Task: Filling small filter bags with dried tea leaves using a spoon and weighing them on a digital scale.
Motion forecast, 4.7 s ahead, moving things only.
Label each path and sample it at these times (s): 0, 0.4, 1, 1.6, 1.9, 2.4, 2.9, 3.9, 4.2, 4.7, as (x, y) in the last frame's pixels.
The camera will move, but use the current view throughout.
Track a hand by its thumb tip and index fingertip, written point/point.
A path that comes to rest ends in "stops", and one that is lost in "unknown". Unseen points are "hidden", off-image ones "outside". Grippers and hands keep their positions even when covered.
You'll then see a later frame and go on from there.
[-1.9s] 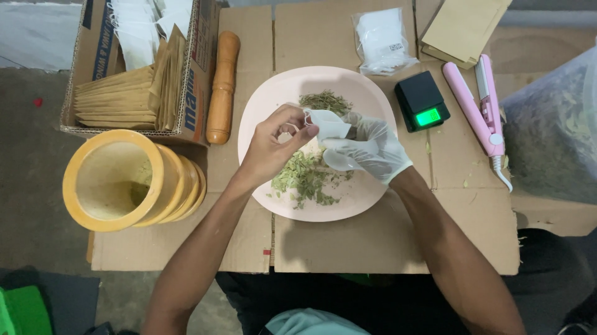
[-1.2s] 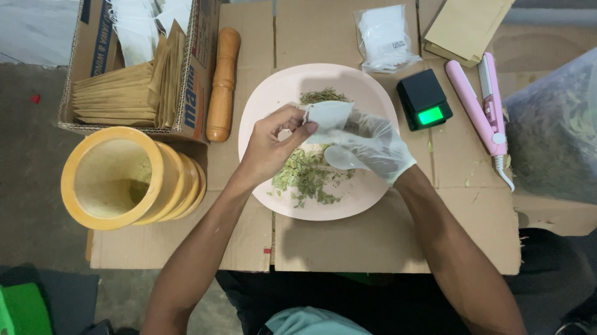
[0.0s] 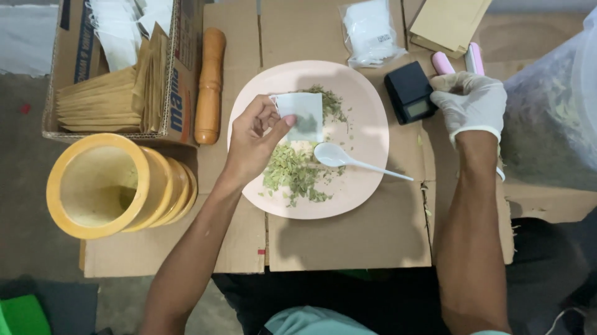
white filter bag with tea leaves: (300, 116) (301, 117) (327, 129) (326, 128) (319, 120) (322, 118) (323, 116) (331, 119) (388, 79) (418, 72)
left hand: (293, 118)/(289, 111) (297, 122)/(289, 120) (318, 141)/(307, 115) (316, 142)/(305, 136) (311, 138)/(302, 136) (313, 136)/(307, 130) (314, 137)/(306, 132) (318, 135)/(320, 121) (358, 112)/(363, 107) (387, 87)/(392, 73)
right hand: (433, 96)/(429, 83) (428, 87)/(463, 41) (320, 118)/(325, 106) (317, 125)/(324, 115) (315, 128)/(324, 118) (306, 136)/(317, 126) (323, 140)/(335, 124) (337, 104)/(342, 91) (402, 61)/(406, 52) (441, 58)/(464, 41)

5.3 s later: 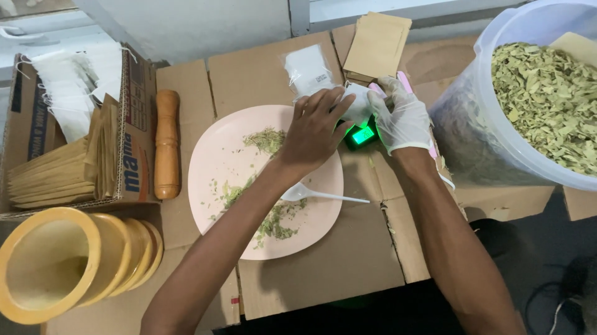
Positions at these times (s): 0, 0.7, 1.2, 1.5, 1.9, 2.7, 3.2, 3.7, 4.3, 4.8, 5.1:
white filter bag with tea leaves: (356, 102) (195, 84) (84, 97) (101, 86) (112, 89) (120, 89) (129, 88) hidden hidden hidden hidden
left hand: (352, 122)/(355, 96) (199, 85)/(184, 81) (91, 122)/(51, 71) (109, 114)/(59, 49) (117, 121)/(76, 41) (113, 116)/(78, 41) (130, 115)/(81, 44) (103, 90)/(103, 64) (315, 86)/(313, 90) (309, 76)/(311, 79) (314, 78)/(313, 82)
right hand: (372, 90)/(379, 79) (204, 99)/(194, 38) (99, 82)/(88, 84) (106, 74)/(97, 74) (137, 80)/(130, 81) (133, 74)/(137, 79) (142, 79)/(143, 74) (233, 110)/(220, 105) (322, 107)/(321, 94) (321, 100)/(325, 88) (322, 89)/(328, 86)

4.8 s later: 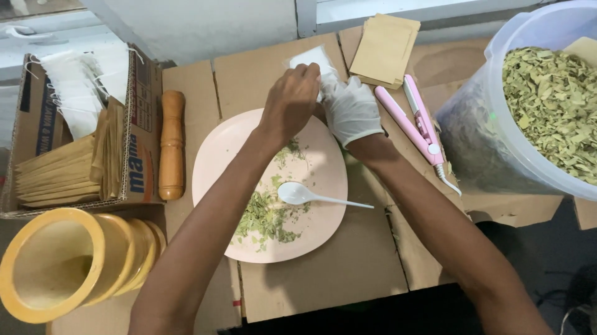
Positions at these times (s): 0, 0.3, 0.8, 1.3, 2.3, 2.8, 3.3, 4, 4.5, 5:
white filter bag: hidden hidden (305, 106) (279, 146) (271, 176) (270, 163) (262, 163) (262, 166) (262, 172) (265, 172)
left hand: (313, 77)/(315, 79) (318, 79)/(316, 82) (316, 85)/(316, 75) (264, 141)/(260, 130) (266, 161)/(259, 151) (276, 167)/(276, 158) (264, 158)/(264, 155) (264, 158)/(266, 154) (274, 162)/(277, 155) (269, 161)/(276, 158)
right hand: (325, 101)/(329, 89) (327, 89)/(332, 87) (314, 120)/(318, 114) (284, 146)/(290, 127) (283, 167)/(284, 160) (288, 159)/(290, 158) (283, 163)/(280, 154) (276, 183)/(278, 161) (266, 202)/(270, 182) (277, 194)/(269, 169)

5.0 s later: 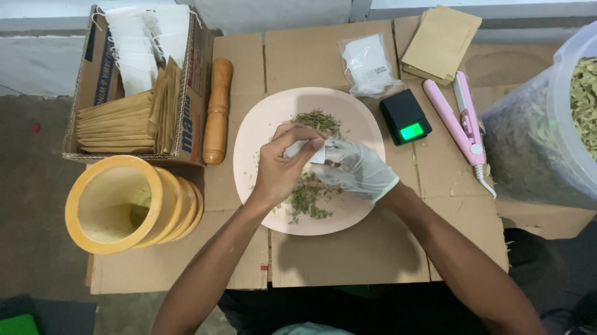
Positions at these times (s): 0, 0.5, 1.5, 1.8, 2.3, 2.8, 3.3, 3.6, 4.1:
white filter bag: (309, 150) (319, 155) (284, 135) (267, 145) (267, 150) (267, 150) (266, 150) (276, 154) (290, 164)
white plastic spoon: hidden hidden (343, 173) (338, 155) (335, 151) (330, 169) (320, 160) (343, 133) (334, 148)
left hand: (319, 139)/(325, 137) (330, 163)/(333, 135) (309, 146)/(293, 117) (289, 159)/(275, 128) (286, 164)/(276, 133) (287, 163)/(277, 133) (286, 164)/(277, 132) (297, 168)/(286, 136) (311, 180)/(300, 146)
right hand: (315, 173)/(309, 148) (329, 178)/(323, 156) (340, 184)/(344, 172) (334, 167)/(333, 159) (329, 184)/(322, 150) (323, 152)/(327, 175) (315, 150)/(319, 154) (346, 122)/(342, 129) (338, 135)/(337, 142)

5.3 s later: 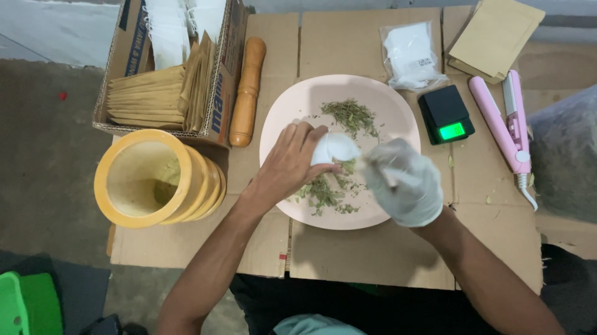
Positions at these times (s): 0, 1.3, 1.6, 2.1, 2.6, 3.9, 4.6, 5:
white filter bag: (324, 151) (290, 128) (296, 135) stops
white plastic spoon: (366, 162) (356, 136) (365, 137) (387, 133) (399, 127) (380, 127) (400, 126) (397, 127)
left hand: (341, 169)/(329, 131) (310, 144)/(290, 107) (315, 152)/(297, 115) stops
right hand: (363, 162)/(364, 160) (355, 133)/(355, 126) (361, 138)/(362, 135) (390, 129)/(386, 128) (400, 122)/(396, 122) (379, 130)/(382, 119) (404, 118)/(402, 116) (398, 121)/(395, 119)

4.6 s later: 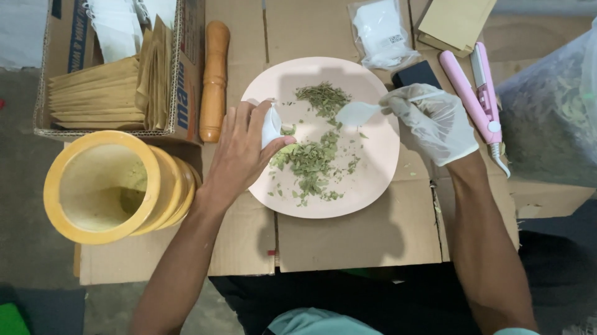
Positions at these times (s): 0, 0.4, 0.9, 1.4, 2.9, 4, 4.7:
white filter bag: (271, 128) (271, 126) (271, 127) (271, 128) (271, 127) (261, 118) (270, 126)
white plastic spoon: (381, 107) (377, 109) (379, 104) (359, 109) (347, 109) (304, 117) (373, 123)
left hand: (294, 141)/(270, 105) (294, 140)/(271, 105) (294, 141)/(271, 106) (294, 141)/(272, 106) (294, 141)/(272, 104) (285, 132)/(258, 97) (290, 142)/(271, 105)
right hand: (383, 99)/(381, 97) (378, 102)/(374, 100) (380, 101)/(378, 96) (362, 113)/(362, 101) (361, 107)/(360, 98) (297, 105)/(294, 105) (372, 107)/(380, 128)

